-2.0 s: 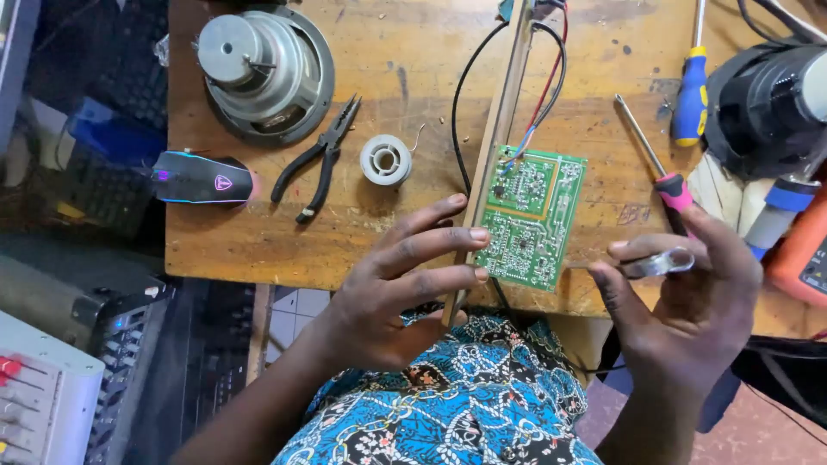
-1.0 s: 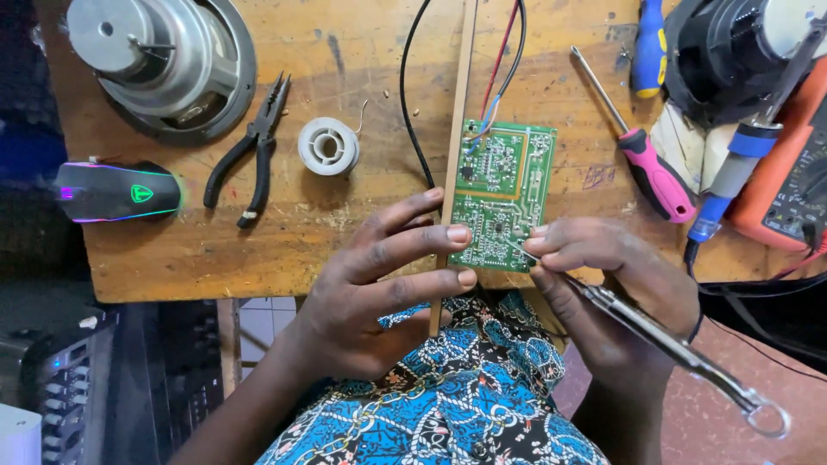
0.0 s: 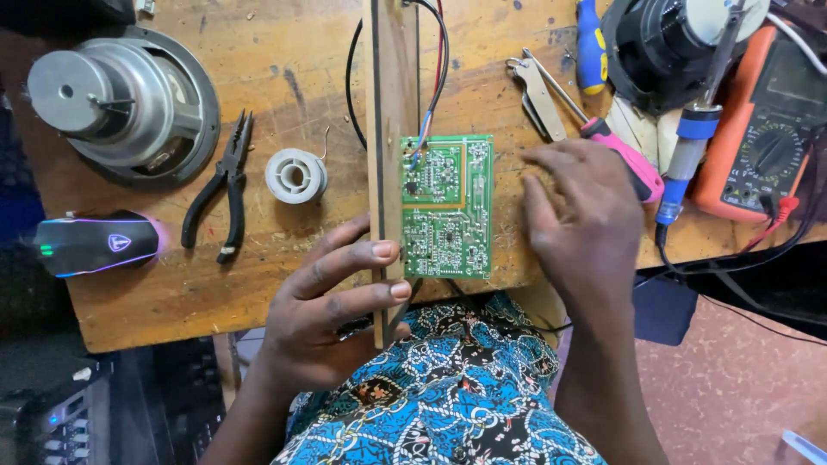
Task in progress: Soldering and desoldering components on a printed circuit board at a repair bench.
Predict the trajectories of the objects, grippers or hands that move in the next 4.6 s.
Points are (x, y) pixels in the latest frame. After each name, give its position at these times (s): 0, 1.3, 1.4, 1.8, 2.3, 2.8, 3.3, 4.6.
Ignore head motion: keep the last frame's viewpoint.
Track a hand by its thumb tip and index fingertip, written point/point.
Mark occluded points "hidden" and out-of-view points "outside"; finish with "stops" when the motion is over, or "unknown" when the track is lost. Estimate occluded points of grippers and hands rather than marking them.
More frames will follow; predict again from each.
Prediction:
green circuit board on wooden panel: (443, 207) (445, 180) stops
short thin wire: hidden hidden hidden (526, 211) (501, 200) (500, 194) (493, 195) (489, 207)
left hand: (408, 325)/(399, 292) (410, 292)/(409, 250) (391, 282)/(414, 250) (404, 280)/(428, 253) (403, 283)/(418, 255) stops
right hand: (531, 172)/(526, 154) (483, 234)/(491, 216) (506, 214)/(501, 172) (517, 209)/(525, 203) (500, 202)/(525, 171) (497, 191)/(489, 189) (492, 192)/(487, 188) (482, 203)/(478, 199)

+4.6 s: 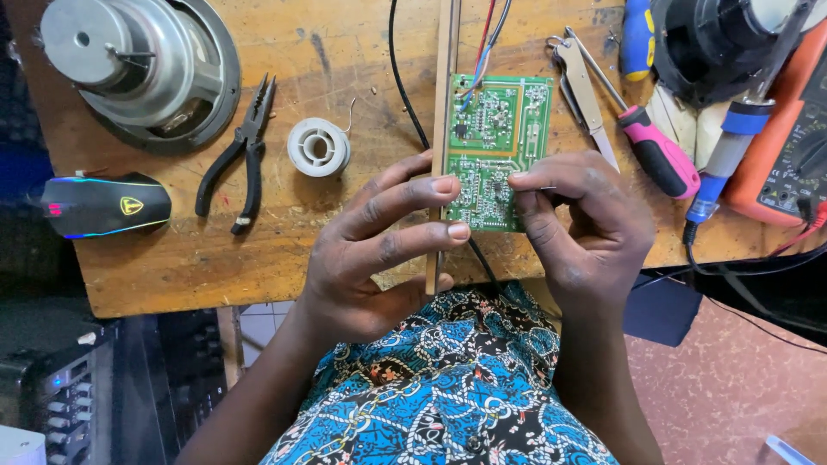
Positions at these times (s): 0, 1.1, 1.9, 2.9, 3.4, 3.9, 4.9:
short thin wire: (530, 190) (531, 190) (541, 188) (539, 181) (529, 194) (530, 191) (549, 180)
right hand: (522, 185)/(518, 181) (522, 184)/(518, 179) (535, 183)/(533, 180) (531, 178)/(528, 170) (520, 187)/(516, 185) (521, 185)/(519, 181) (542, 176)/(541, 172)

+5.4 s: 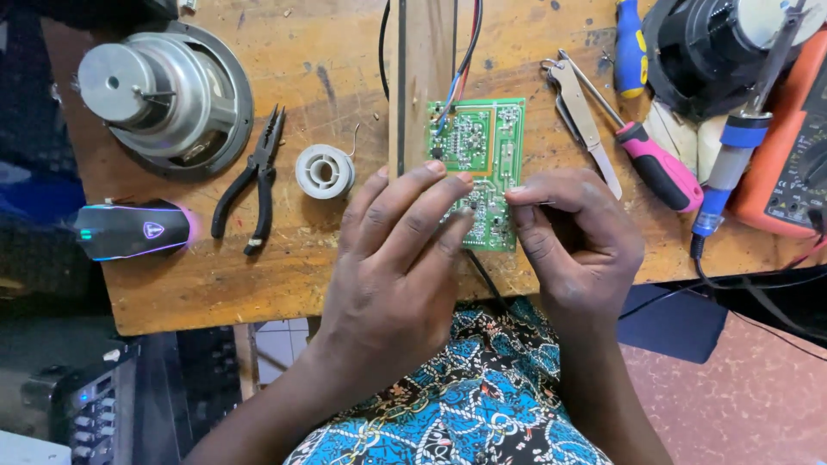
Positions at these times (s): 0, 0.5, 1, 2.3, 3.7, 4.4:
left hand: (452, 246)/(473, 217) (457, 257)/(480, 196) (464, 255)/(490, 193) (463, 257)/(489, 199) (467, 260)/(487, 200) (469, 253)/(489, 199)

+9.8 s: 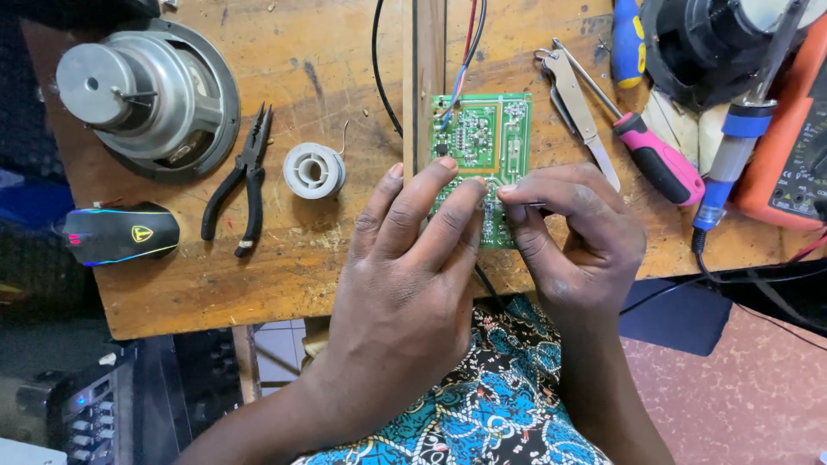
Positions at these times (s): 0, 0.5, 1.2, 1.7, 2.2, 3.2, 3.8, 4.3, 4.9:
short thin wire: (519, 204) (522, 200) (522, 202) (539, 207) (529, 219) (523, 204) (525, 200) (519, 202) (515, 202)
left hand: (465, 259)/(485, 194) (467, 256)/(486, 194) (466, 254)/(487, 196) (470, 255)/(490, 195) (465, 258)/(488, 216) (466, 251)/(490, 197) (471, 255)/(494, 195) (463, 257)/(489, 198) (464, 257)/(489, 202)
right hand: (512, 198)/(510, 194) (512, 195)/(511, 188) (512, 197)/(511, 190) (533, 202)/(530, 198) (521, 211)/(517, 210) (520, 197)/(513, 195) (519, 196)/(514, 191) (515, 196)/(507, 193) (510, 195)/(503, 194)

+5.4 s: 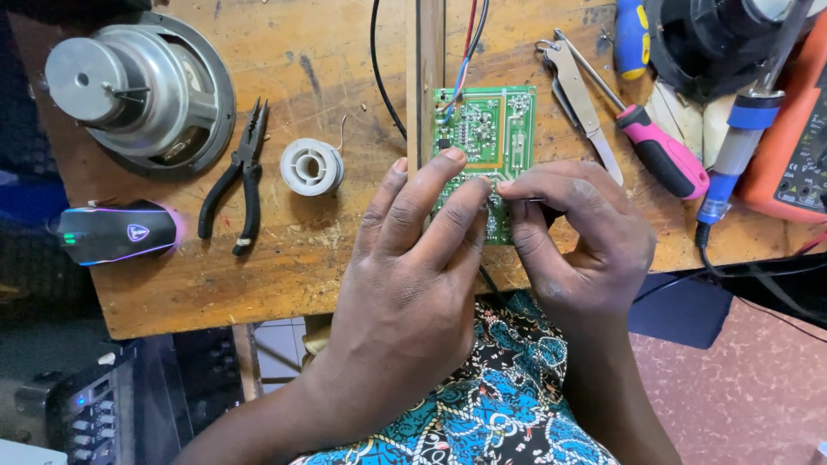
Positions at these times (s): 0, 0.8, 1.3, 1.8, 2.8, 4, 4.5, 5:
left hand: (463, 253)/(490, 194) (464, 255)/(488, 192) (460, 256)/(487, 193) (462, 255)/(485, 193) (469, 257)/(492, 202) (466, 251)/(491, 197) (466, 252)/(491, 201) (468, 251)/(492, 215)

